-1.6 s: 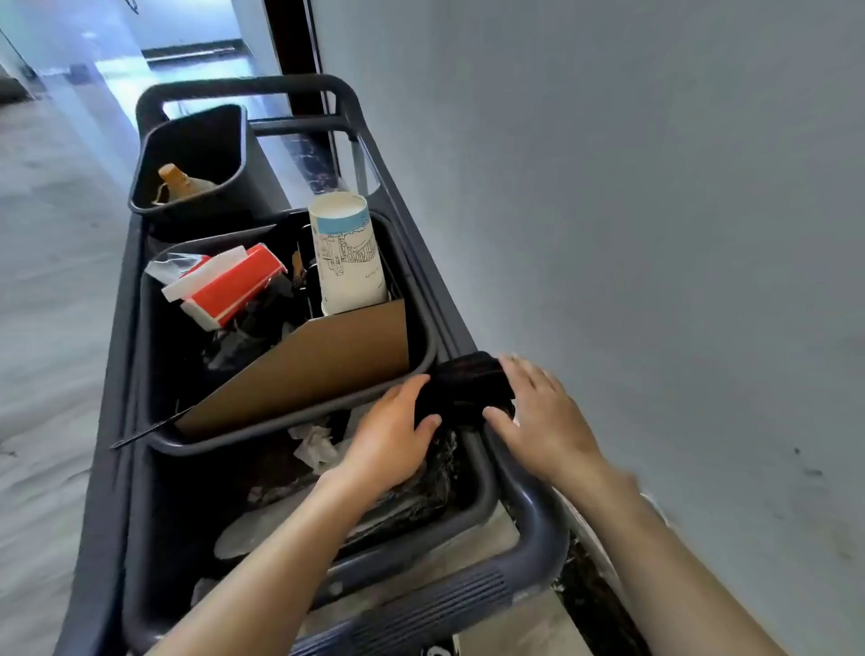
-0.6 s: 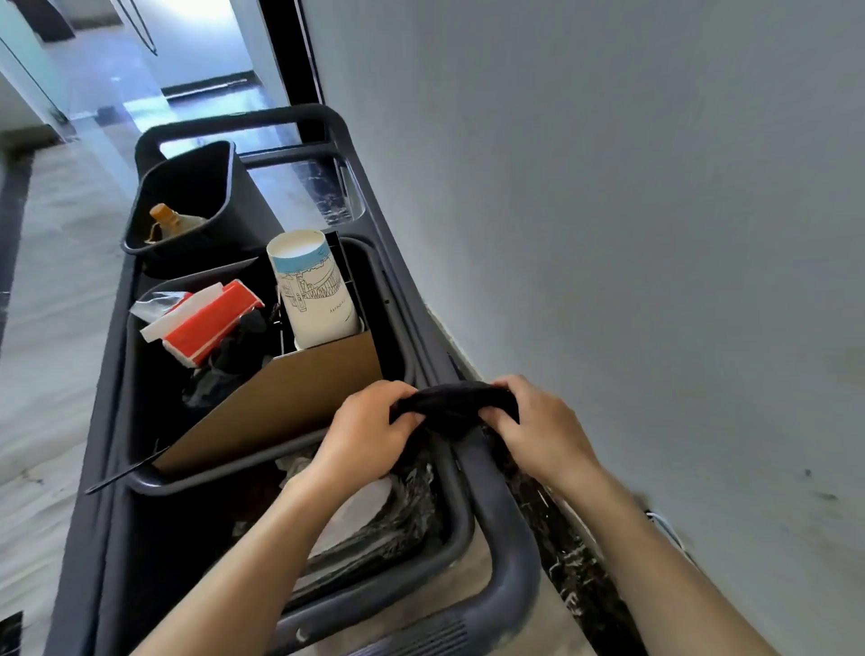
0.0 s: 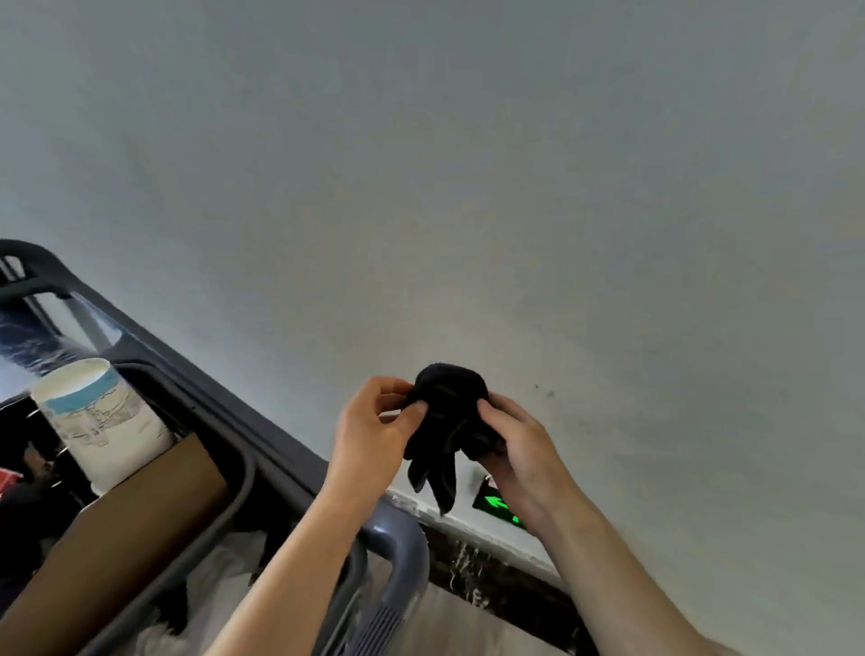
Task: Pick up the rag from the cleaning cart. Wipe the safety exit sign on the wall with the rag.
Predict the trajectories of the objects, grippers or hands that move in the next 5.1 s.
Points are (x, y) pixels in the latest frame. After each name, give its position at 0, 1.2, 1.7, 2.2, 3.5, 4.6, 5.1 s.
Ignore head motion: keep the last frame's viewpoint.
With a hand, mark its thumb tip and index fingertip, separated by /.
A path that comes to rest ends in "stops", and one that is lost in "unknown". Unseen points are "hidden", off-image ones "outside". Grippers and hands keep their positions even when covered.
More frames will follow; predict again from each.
black rag: (446, 422) (802, 556) (782, 543) (665, 537) (562, 523) (512, 489) (538, 502)
left hand: (419, 400)/(417, 387) (743, 456)/(770, 498) (695, 446)/(655, 408) (598, 455)/(594, 419) (567, 431)/(588, 420) stops
right hand: (474, 403)/(459, 393) (790, 547)/(823, 511) (771, 536)/(796, 510) (661, 536)/(678, 514) (553, 524)/(569, 510) (502, 512)/(506, 489) (531, 521)/(536, 498)

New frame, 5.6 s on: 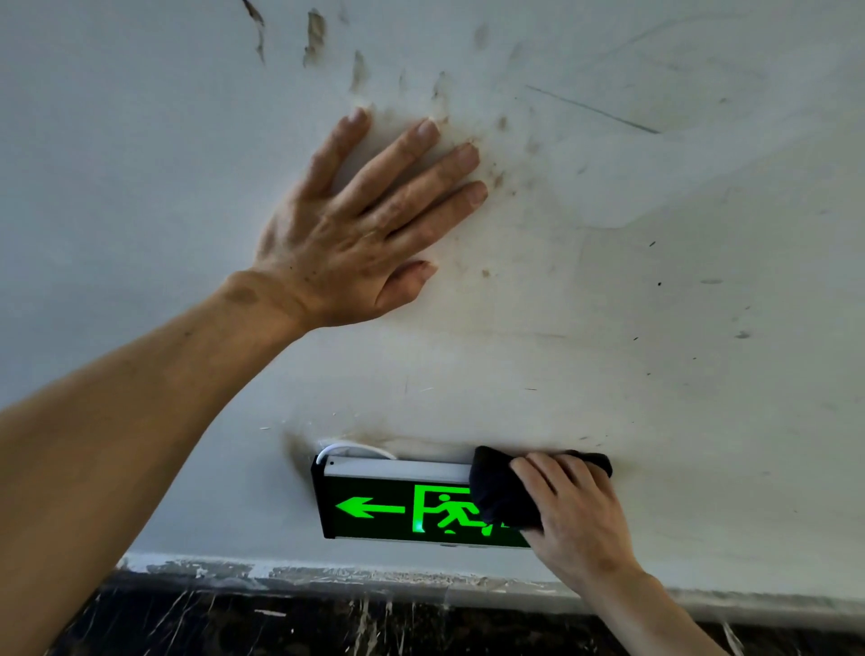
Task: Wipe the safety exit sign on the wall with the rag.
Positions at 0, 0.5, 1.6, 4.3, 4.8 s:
black rag: (527, 483) (531, 484) (616, 524) hidden hidden
right hand: (525, 544)/(520, 471) (554, 546)/(536, 478) (590, 513)/(634, 478) unknown

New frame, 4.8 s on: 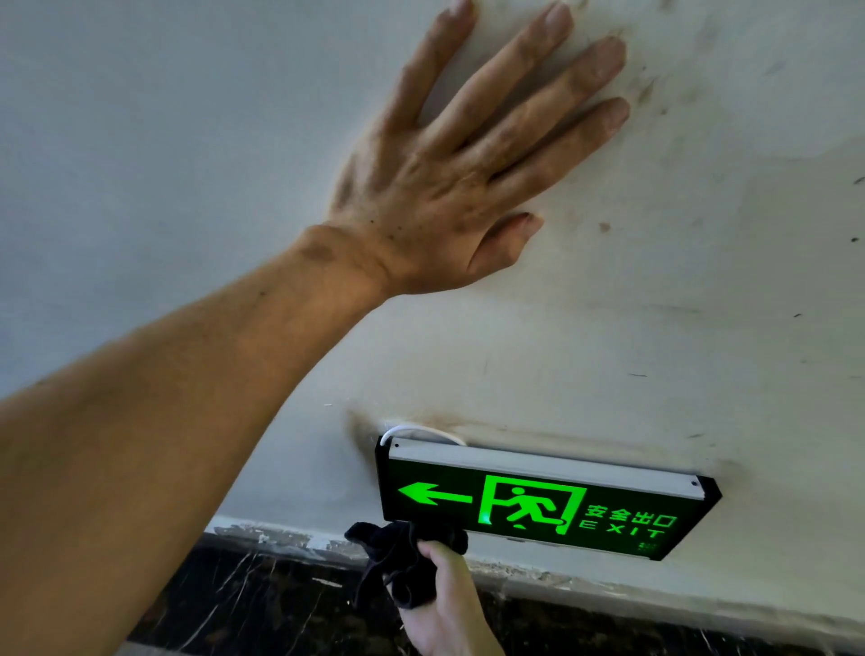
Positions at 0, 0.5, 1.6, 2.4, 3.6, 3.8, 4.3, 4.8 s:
black rag: hidden (400, 587) (590, 513) (385, 482) (560, 557) (602, 568) (613, 557) (625, 544)

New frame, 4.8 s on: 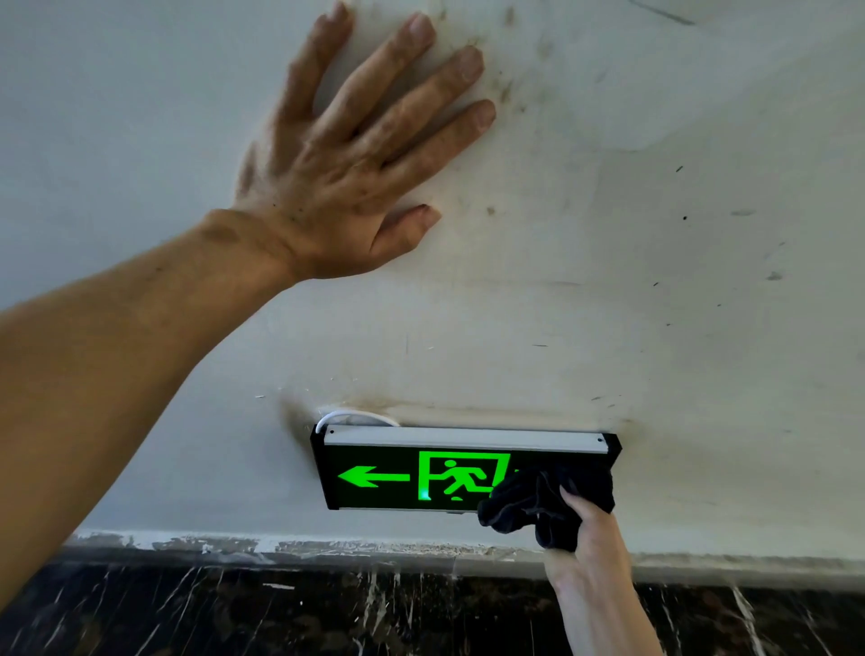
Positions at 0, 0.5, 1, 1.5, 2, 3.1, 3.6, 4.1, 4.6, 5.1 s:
black rag: (547, 503) (554, 507) (554, 526) (422, 543) (233, 498) (300, 447) (309, 493) (317, 521) (336, 585) (386, 606)
left hand: (430, 182)/(470, 72) (433, 198)/(480, 77) (507, 388)/(508, 304) (413, 539)/(430, 487) (216, 493)/(223, 459) (299, 467)/(300, 423) (301, 510)/(319, 488) (303, 547)/(327, 526) (331, 590)/(341, 569) (383, 561)/(405, 515)
right hand: (596, 479)/(616, 465) (557, 496)/(569, 467) (570, 493)/(586, 461) (447, 443)/(437, 348) (466, 287)/(463, 213) (468, 283)/(465, 208) (467, 284)/(466, 207) (467, 285)/(466, 207) (466, 286)/(466, 209) (437, 438)/(421, 364)

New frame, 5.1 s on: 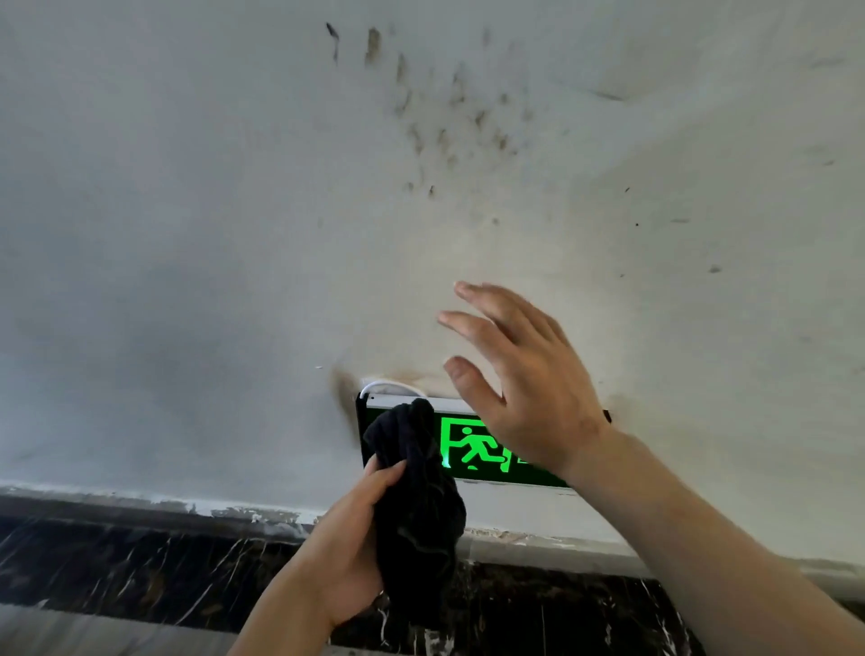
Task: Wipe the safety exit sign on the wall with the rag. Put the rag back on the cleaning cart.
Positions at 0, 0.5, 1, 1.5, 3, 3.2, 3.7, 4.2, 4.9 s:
black rag: (415, 507) (464, 540) (499, 495) (512, 433) hidden hidden hidden hidden hidden
left hand: (414, 471)/(430, 448) (486, 568)/(496, 489) (472, 509)/(478, 462) (478, 448)/(469, 412) unknown
right hand: (454, 360)/(445, 317) (496, 469)/(480, 429) (545, 447)/(543, 422) (568, 422)/(573, 394) unknown

